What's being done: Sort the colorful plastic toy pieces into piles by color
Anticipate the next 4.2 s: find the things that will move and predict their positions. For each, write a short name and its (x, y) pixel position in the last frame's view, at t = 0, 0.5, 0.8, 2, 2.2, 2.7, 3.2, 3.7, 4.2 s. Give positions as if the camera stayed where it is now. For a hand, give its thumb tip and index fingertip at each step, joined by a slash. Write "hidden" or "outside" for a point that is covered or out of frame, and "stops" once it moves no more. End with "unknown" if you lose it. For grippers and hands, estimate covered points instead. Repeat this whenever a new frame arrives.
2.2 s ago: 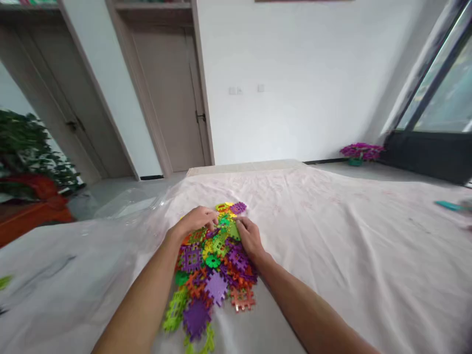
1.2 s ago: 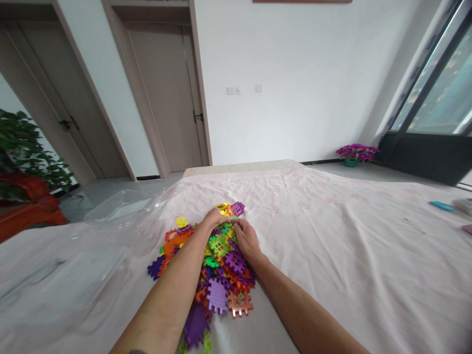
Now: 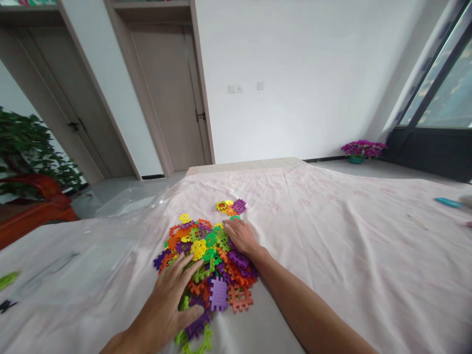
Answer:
pile of colorful plastic toy pieces: (209, 260) (215, 251) (219, 248) (216, 238) (214, 238) (212, 238) (213, 244) (214, 246) (208, 250)
left hand: (199, 307)/(202, 263) (223, 251)/(222, 231) (214, 236)/(217, 222) (202, 225)/(199, 217) (196, 225)/(191, 218) (196, 225)/(191, 219) (194, 220)/(197, 211) (184, 223)/(189, 218) (180, 223)/(182, 215)
right hand: (226, 224)/(221, 228) (230, 218)/(218, 215) (240, 210)/(230, 208) (249, 211)/(245, 207) (246, 207)/(248, 203) (224, 208)/(222, 207) (210, 216)/(205, 206) (231, 217)/(230, 210) (225, 224)/(218, 224)

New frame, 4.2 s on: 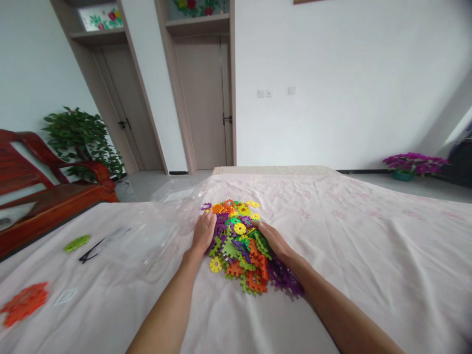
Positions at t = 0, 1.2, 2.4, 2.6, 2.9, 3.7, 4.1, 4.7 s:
pile of colorful plastic toy pieces: (239, 246) (227, 250) (221, 255) (220, 258) (225, 257) (229, 252) stops
left hand: (214, 217)/(214, 210) (205, 214)/(211, 211) (205, 219)/(208, 216) (209, 222)/(209, 217) (217, 291)/(225, 240) (212, 237)/(222, 226) (237, 233)/(234, 225) (239, 239)/(239, 230)
right hand: (260, 223)/(249, 223) (229, 223)/(222, 223) (244, 229)/(241, 225) (239, 233)/(233, 228) (253, 234)/(244, 231) (251, 245)/(242, 234) (256, 240)/(246, 233) (258, 236)/(254, 233)

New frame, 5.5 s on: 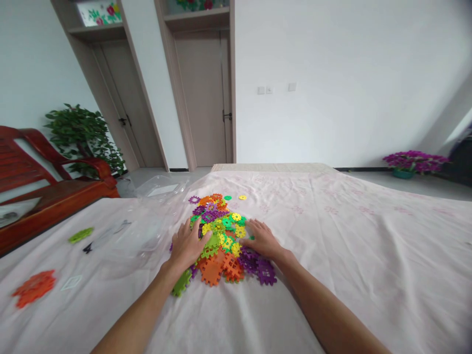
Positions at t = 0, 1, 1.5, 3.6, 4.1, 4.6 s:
right hand: (242, 240)/(245, 220) (215, 222)/(216, 220) (240, 275)/(226, 233) (248, 219)/(243, 227) (253, 216)/(247, 225) (252, 217)/(250, 227)

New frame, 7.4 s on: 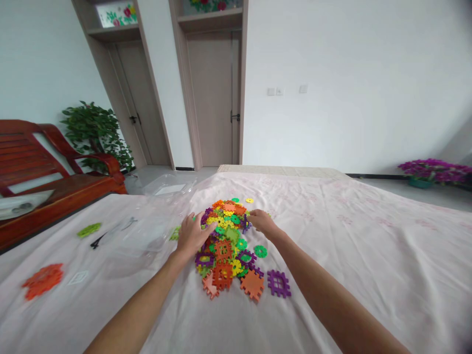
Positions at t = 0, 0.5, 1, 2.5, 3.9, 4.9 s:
pile of colorful plastic toy pieces: (227, 248) (226, 250) (225, 257) (228, 245) (242, 242) (246, 240)
right hand: (246, 219)/(246, 219) (230, 221)/(234, 215) (226, 206)/(227, 196) (258, 236)/(253, 231) (273, 231)/(267, 225) (289, 229)/(281, 223)

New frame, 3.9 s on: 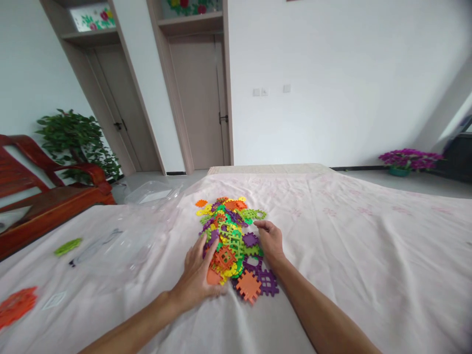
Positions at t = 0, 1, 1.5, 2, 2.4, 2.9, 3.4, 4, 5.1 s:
pile of colorful plastic toy pieces: (229, 244) (236, 241) (240, 249) (246, 248) (240, 251) (233, 253) (250, 253) (251, 257) (240, 258)
left hand: (225, 292)/(218, 241) (226, 198)/(223, 197) (245, 207)/(249, 208) unknown
right hand: (261, 229)/(255, 224) (277, 226)/(269, 220) (282, 221)/(279, 214) (277, 219)/(274, 215) (274, 217)/(269, 220) (272, 218)/(267, 219) (277, 215)/(272, 220) (273, 218)/(276, 210) (273, 213)/(269, 210)

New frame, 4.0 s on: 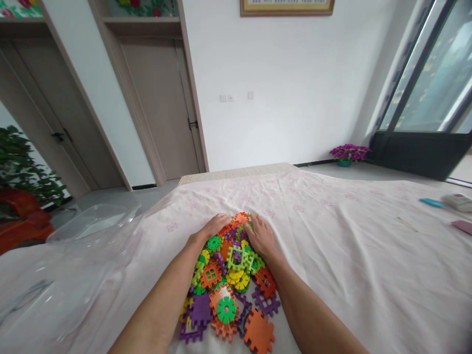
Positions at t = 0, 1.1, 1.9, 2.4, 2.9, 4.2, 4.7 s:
pile of colorful plastic toy pieces: (229, 273) (216, 279) (204, 266) (202, 264) (210, 268) stops
lime green window tile: hidden hidden (246, 227) (246, 227) (246, 225) (264, 212) (258, 211)
left hand: (233, 221)/(235, 221) (184, 235)/(191, 233) (184, 233)/(191, 232) (178, 229)/(186, 229) (183, 230)/(190, 231) (189, 234)/(192, 231) (189, 235)/(193, 232)
right hand: (247, 224)/(250, 215) (245, 220)/(242, 216) (210, 291)/(211, 251) (199, 300)/(195, 268) (247, 227)/(242, 220) (272, 211)/(271, 207) (263, 222)/(260, 215)

